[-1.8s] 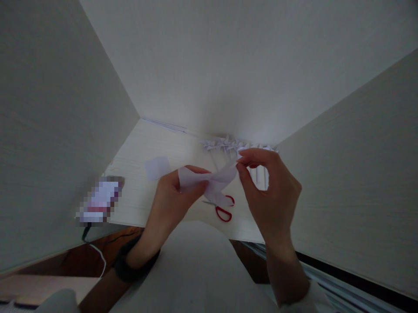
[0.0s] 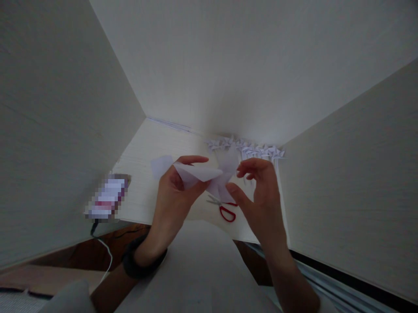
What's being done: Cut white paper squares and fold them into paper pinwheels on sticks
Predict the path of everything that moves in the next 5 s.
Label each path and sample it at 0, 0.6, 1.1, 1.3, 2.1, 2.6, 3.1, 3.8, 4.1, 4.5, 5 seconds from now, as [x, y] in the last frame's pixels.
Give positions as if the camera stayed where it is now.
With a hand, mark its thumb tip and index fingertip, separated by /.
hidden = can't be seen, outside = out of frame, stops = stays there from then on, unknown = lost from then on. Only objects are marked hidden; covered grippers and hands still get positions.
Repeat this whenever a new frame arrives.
white paper pinwheel head: [212, 176] [215, 176] [214, 178] [214, 178] [219, 177] [221, 173] stops
left hand: [213, 176]/[205, 161] [207, 171]/[202, 170] [193, 167]/[195, 164] [198, 169]/[198, 165] [202, 176]/[200, 169] [206, 181]/[208, 183] [218, 178]/[219, 177] [200, 172]/[206, 164] [199, 179]/[206, 178] [208, 181]/[218, 181] [214, 181]/[221, 181]
right hand: [227, 182]/[238, 166] [219, 173]/[219, 167] [219, 174]/[217, 170] [219, 175]/[218, 171] [222, 175]/[221, 174] [222, 173]/[220, 173] [221, 171]/[220, 169] [222, 172]/[220, 171] [219, 174]/[217, 172] stops

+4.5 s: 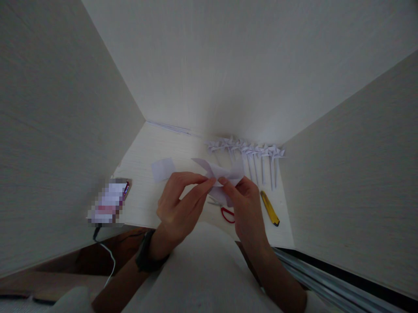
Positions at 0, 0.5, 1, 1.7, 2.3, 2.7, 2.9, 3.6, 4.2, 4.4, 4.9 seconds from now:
white paper pinwheel head: [219, 177] [219, 175] [219, 176] [217, 179] [213, 181] [216, 184] [216, 185] [209, 176] [214, 179] stops
left hand: [208, 183]/[217, 183] [213, 183]/[221, 183] [209, 183]/[218, 181] [212, 180]/[202, 165] [216, 184]/[216, 183] [218, 184]/[219, 184] [216, 184]/[215, 183] [207, 175]/[203, 178] [212, 181]/[208, 184] [212, 184]/[208, 185] [214, 184]/[212, 184]
right hand: [218, 177]/[217, 173] [219, 176]/[216, 175] [218, 177]/[215, 176] [218, 179]/[216, 177] [216, 183]/[217, 187] [216, 185]/[214, 184] [220, 186]/[215, 184] [273, 190]/[277, 186] [232, 193]/[234, 198] [229, 194]/[232, 199] [224, 198]/[227, 204]

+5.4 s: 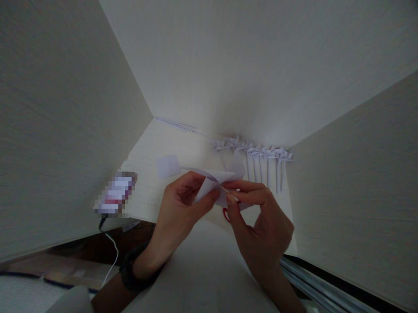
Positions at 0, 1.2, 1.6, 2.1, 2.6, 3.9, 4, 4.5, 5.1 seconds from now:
white paper pinwheel head: [217, 182] [218, 180] [217, 179] [217, 178] [216, 178] [212, 177] [212, 177] [211, 176] [208, 172]
thin wooden toothpick: [227, 193] [228, 194] [226, 192] [224, 191] [225, 192] [219, 188] [218, 188] [216, 187] [215, 185]
left hand: [219, 191]/[217, 184] [221, 185]/[217, 179] [219, 184]/[215, 178] [219, 185]/[215, 178] [217, 185]/[212, 178] [217, 184]/[214, 179] [216, 184]/[213, 180] [216, 184]/[214, 180] [215, 183]/[211, 173]
right hand: [229, 197]/[233, 201] [230, 193]/[230, 202] [227, 192]/[228, 199] [226, 192]/[226, 199] [228, 192]/[229, 198] [219, 186]/[223, 195] [221, 185]/[224, 194] [220, 185]/[220, 197] [219, 185]/[218, 198]

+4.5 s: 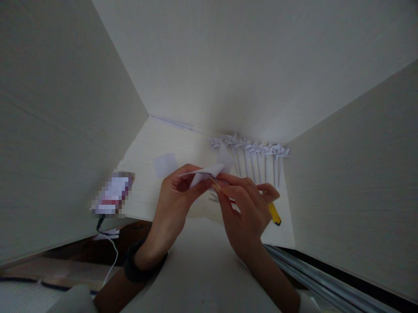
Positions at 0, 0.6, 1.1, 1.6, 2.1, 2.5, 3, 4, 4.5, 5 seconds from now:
white paper pinwheel head: [209, 172] [206, 168] [206, 167] [206, 166] [206, 164] [205, 164] [206, 165] [210, 176] stops
left hand: [214, 180]/[212, 175] [213, 179]/[209, 169] [214, 180]/[210, 170] [213, 180]/[207, 172] [210, 180]/[203, 167] [209, 180]/[203, 167] [208, 181]/[202, 170] [210, 182]/[209, 173] [206, 180]/[206, 175] [204, 177]/[203, 175]

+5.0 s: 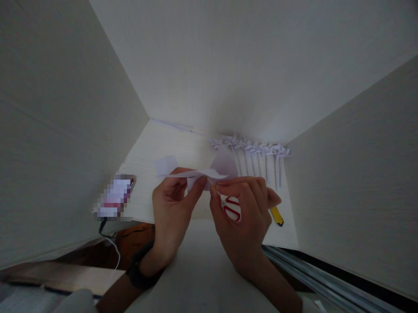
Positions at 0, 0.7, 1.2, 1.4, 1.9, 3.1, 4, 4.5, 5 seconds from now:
white paper pinwheel head: [209, 175] [207, 174] [203, 175] [205, 176] [207, 176] [209, 183] [211, 192] [212, 196] [213, 203]
thin wooden toothpick: [214, 185] [219, 202] [219, 201] [219, 200] [223, 191] [218, 186] hidden hidden hidden
left hand: [205, 178]/[204, 176] [206, 176]/[206, 173] [204, 179]/[206, 176] [205, 179]/[207, 177] [211, 179]/[211, 177] [207, 185]/[211, 179] [205, 191]/[215, 185] [206, 196]/[218, 187] [209, 205]/[222, 192]
right hand: [217, 183]/[219, 198] [223, 198]/[229, 203] [221, 203]/[228, 207] [223, 197]/[232, 203] [227, 192]/[234, 199] [221, 186]/[220, 198] [218, 191]/[212, 197] [215, 195]/[214, 205] [215, 198]/[214, 215]

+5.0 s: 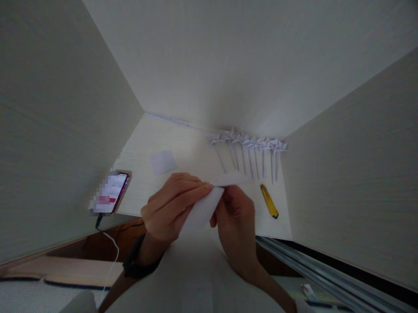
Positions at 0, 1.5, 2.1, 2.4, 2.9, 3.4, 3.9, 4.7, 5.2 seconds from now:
white paper pinwheel head: [208, 198] [201, 175] [200, 171] [198, 171] [198, 171] [203, 171] [210, 189] [210, 185] [199, 184]
thin wooden toothpick: hidden [219, 199] [210, 194] [209, 193] [207, 194] [210, 182] hidden hidden hidden
left hand: [204, 200]/[217, 188] [201, 174]/[196, 178] [201, 173]/[199, 169] [201, 174]/[199, 173] [202, 176]/[197, 174] [201, 175]/[201, 172] [204, 191]/[213, 183] [206, 188]/[206, 184] [199, 186]/[199, 184]
right hand: [210, 194]/[210, 211] [227, 201]/[221, 204] [217, 195]/[211, 203] [214, 194]/[208, 202] [210, 193]/[204, 200] [214, 186]/[213, 194] [218, 190]/[213, 200] [208, 192]/[212, 179] [197, 193]/[200, 182]

